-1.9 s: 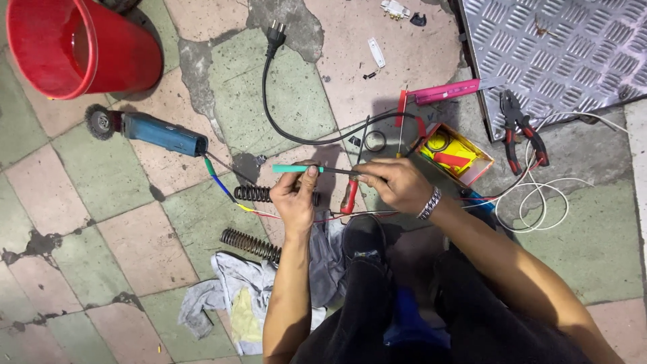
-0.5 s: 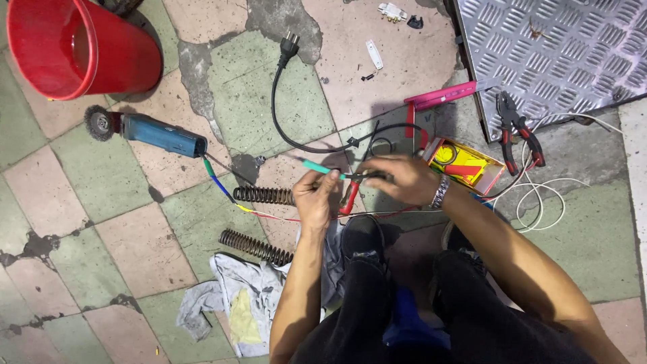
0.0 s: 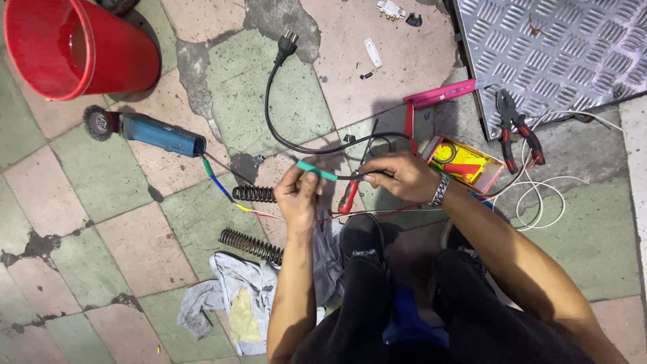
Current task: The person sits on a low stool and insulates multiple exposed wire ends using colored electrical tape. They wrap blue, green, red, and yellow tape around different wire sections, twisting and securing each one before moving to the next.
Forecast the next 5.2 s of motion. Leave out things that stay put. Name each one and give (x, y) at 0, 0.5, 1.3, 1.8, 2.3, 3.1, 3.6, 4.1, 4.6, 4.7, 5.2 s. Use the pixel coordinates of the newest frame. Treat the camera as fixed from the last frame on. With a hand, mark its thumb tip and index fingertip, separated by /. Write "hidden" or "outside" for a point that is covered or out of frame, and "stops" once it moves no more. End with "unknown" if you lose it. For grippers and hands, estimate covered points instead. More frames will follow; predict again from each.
black power cord with plug: (369, 138) (338, 156) (343, 125) (340, 115) (391, 85) (377, 70) (358, 65) (352, 71) (354, 87) (353, 87) (358, 85)
green heat-shrink tube: (316, 171) (336, 170) (363, 143) (383, 117) (434, 83) stops
red heat-shrink tube: (409, 119) (409, 119) (409, 119) (409, 119) (409, 119) (409, 119) (409, 119) (406, 103) (392, 147) (388, 160) (382, 167)
small cardboard box of tubing: (463, 165) (463, 165) (463, 165) (463, 165) (463, 165) (482, 159) (476, 146) (490, 156) stops
left hand: (314, 171)/(309, 162) (353, 166)/(347, 172) (303, 140)/(301, 159) (297, 136)/(298, 147) (383, 147)/(375, 156) (310, 150)/(316, 151) (314, 147)/(316, 144) (316, 153)/(316, 150) (337, 158)/(337, 156) (379, 178)/(371, 155) (392, 183)/(388, 169)
right hand: (367, 179)/(362, 179) (360, 176)/(351, 164) (362, 142)/(365, 133) (360, 124)/(365, 100) (509, 159)/(513, 150) (492, 175)/(507, 160) (447, 154)/(450, 144) (397, 128)/(401, 128) (395, 135)/(398, 136) (402, 163)/(405, 167) (375, 181)/(367, 172)

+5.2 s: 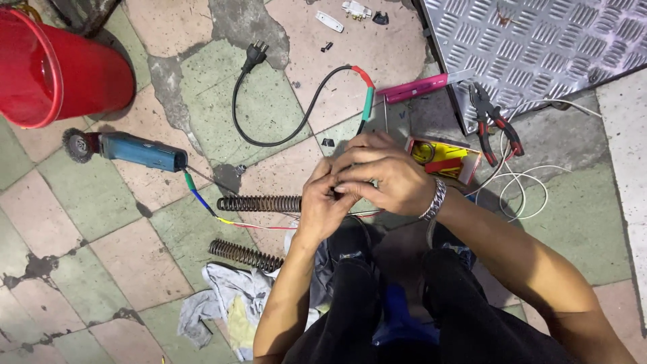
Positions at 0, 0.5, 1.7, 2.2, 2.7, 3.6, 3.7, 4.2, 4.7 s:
black power cord with plug: (317, 93) (316, 99) (327, 109) (329, 110) (330, 114) (328, 107) (328, 107) (330, 108) (323, 99)
red heat-shrink tube: (351, 172) (348, 178) (302, 174) (307, 176) (322, 180) (314, 185) (314, 185) (319, 187) (309, 189)
left hand: (362, 188)/(358, 175) (356, 195)/(346, 177) (310, 178)/(309, 168) (317, 180)/(313, 167) (337, 188)/(330, 176) (327, 188)/(321, 176) (327, 188)/(320, 179) (333, 190)/(325, 182) (331, 188)/(323, 186)
right hand: (340, 189)/(332, 181) (362, 141)/(354, 139) (338, 194)/(341, 206) (342, 192)/(345, 210) (341, 195)/(345, 212) (343, 189)/(340, 202) (344, 189)/(341, 203) (344, 191)/(340, 181) (350, 187)/(345, 191)

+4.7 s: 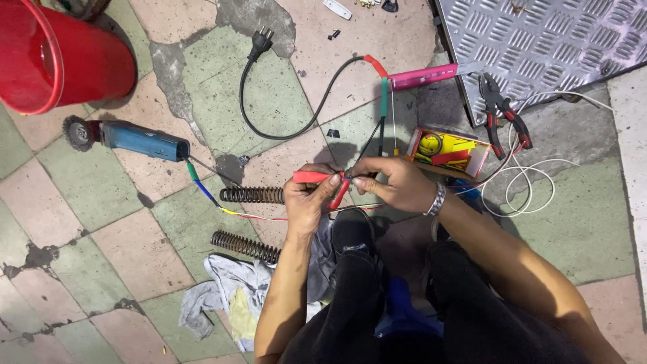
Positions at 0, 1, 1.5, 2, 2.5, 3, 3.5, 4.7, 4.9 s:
black power cord with plug: (331, 85) (338, 88) (336, 85) (340, 91) (345, 111) (342, 136) (345, 138) (361, 105) (359, 105)
red heat-shrink tube: (315, 177) (319, 188) (326, 190) (331, 192) (322, 168) (312, 160) (326, 165) (403, 169) (403, 169)
left hand: (337, 177)/(330, 175) (337, 192)/(330, 183) (349, 196)/(342, 188) (352, 204)/(347, 194) (345, 180)/(342, 169) (337, 171)/(331, 161) (326, 165)/(319, 156) (349, 195)/(346, 193) (350, 196)/(337, 196)
right hand: (357, 176)/(352, 180) (359, 172)/(364, 190) (365, 195)/(353, 171) (358, 202)/(353, 187) (351, 179)/(351, 177) (351, 166)/(349, 171) (362, 173)/(348, 167) (358, 184)/(360, 171) (351, 195)/(352, 188)

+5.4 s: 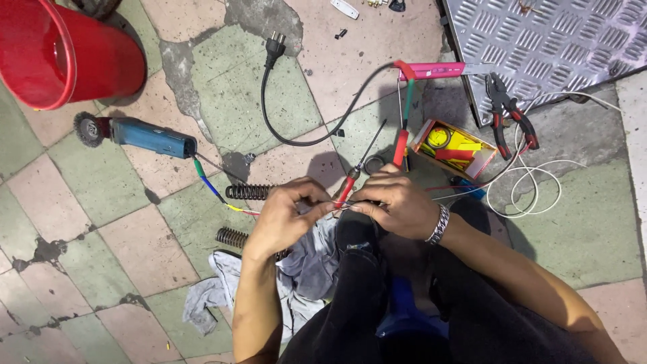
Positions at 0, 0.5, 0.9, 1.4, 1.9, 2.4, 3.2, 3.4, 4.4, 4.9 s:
black power cord with plug: (361, 91) (361, 115) (355, 119) (363, 118) (362, 121) (363, 122) (363, 125) (362, 124) (357, 109) (356, 100)
left hand: (333, 212)/(331, 207) (361, 230)/(366, 215) (369, 224)/(369, 217) (370, 228)/(368, 223) (371, 226)/(372, 221) (371, 228)/(372, 225) (364, 227)/(368, 225) (354, 225)/(358, 222) (361, 201)/(360, 194) (348, 190)/(348, 185)
right hand: (350, 201)/(351, 202) (371, 220)/(373, 222) (375, 224)/(378, 227) (384, 220)/(384, 230) (382, 222)/(380, 225) (380, 224)/(377, 229) (384, 219)/(381, 230) (376, 223)/(369, 227) (369, 205)/(365, 202) (514, 153)/(522, 154)

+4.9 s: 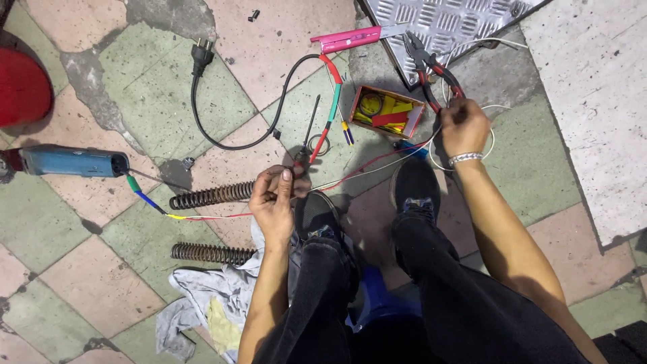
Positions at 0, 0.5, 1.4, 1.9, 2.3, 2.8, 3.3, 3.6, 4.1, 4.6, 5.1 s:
thin white wire: (467, 136) (452, 135) (471, 137) (481, 130) (488, 126) (488, 127) (487, 126) (488, 128) (485, 130) stops
left hand: (287, 172)/(287, 167) (282, 177)/(280, 171) (275, 177)/(267, 170) (384, 127)/(385, 128) (393, 112)/(393, 122) (380, 120)/(380, 114) (393, 119)/(393, 128) (397, 117)/(396, 124) (397, 125)/(395, 116) (365, 128)/(358, 123) (373, 132)/(366, 128)
right hand: (445, 108)/(452, 107) (466, 114)/(466, 108) (431, 125)/(429, 120) (438, 131)/(436, 127) (439, 128)/(435, 126) (440, 127)/(437, 126) (435, 127)/(431, 126) (440, 125)/(436, 124) (431, 124)/(430, 124) (398, 146)/(393, 141) (395, 146)/(390, 141)

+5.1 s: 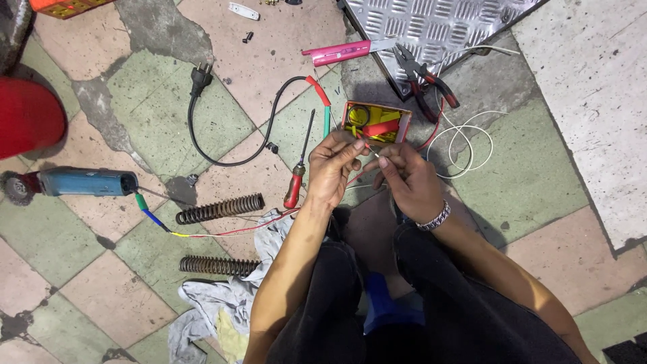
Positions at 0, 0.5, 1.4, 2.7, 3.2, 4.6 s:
thin white wire: (461, 142) (461, 141) (459, 141) (457, 144) (431, 156) (413, 159)
small yellow heat-shrink tube: hidden (355, 141) (337, 144) (347, 163) (344, 191) hidden
left hand: (361, 144)/(355, 141) (368, 153)/(358, 150) (338, 151)/(339, 137) (354, 166)/(353, 161) (353, 200)/(348, 194) (325, 228)/(328, 206)
right hand: (382, 158)/(377, 153) (386, 157)/(380, 145) (370, 169)/(364, 164) (365, 172)/(357, 156) (346, 181)/(338, 171) (343, 183)/(339, 188)

